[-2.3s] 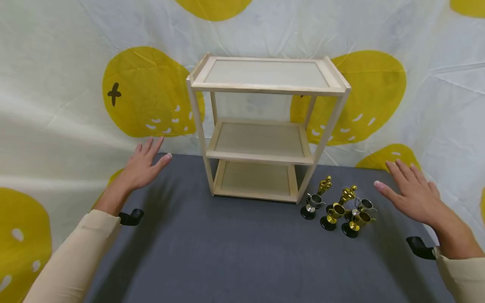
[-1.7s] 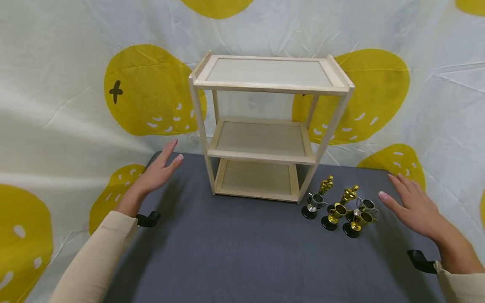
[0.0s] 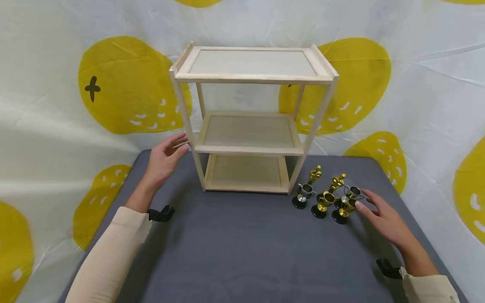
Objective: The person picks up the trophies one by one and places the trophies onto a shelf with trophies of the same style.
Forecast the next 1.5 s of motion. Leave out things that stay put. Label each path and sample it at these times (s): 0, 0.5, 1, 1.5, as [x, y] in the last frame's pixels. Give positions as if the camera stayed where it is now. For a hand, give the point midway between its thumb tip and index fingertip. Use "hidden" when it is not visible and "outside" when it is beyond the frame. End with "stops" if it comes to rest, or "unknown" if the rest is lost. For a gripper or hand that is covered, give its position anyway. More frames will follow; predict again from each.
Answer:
right hand: [366, 197] [366, 201] [359, 208] [355, 209]

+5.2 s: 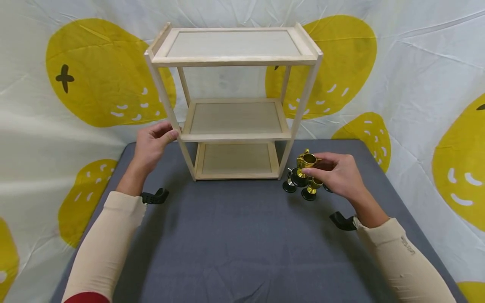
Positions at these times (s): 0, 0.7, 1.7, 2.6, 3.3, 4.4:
small gold cup trophy: [304, 168] [294, 168] [281, 168] [268, 169] [261, 168] [250, 168]
right hand: [311, 167] [301, 166] [287, 167] [274, 166] [267, 165] [255, 165]

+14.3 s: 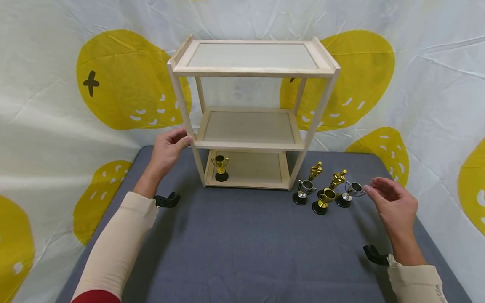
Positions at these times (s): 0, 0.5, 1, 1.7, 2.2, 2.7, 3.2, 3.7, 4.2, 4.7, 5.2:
small silver cup trophy: [349, 194] [349, 194] [349, 195] [352, 194] [358, 193] [358, 191] [346, 188] [335, 180] [324, 174] [312, 167] [301, 162]
right hand: [377, 184] [371, 190] [361, 192] [362, 192] [369, 190] [368, 187] [357, 183] [346, 177] [334, 171] [322, 164] [311, 159]

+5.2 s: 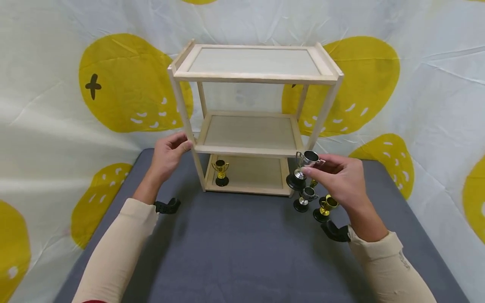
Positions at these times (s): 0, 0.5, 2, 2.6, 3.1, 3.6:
small silver cup trophy: [302, 169] [295, 165] [277, 151] [267, 144] [258, 139] [250, 135]
right hand: [313, 165] [305, 162] [284, 147] [273, 140] [264, 134] [254, 130]

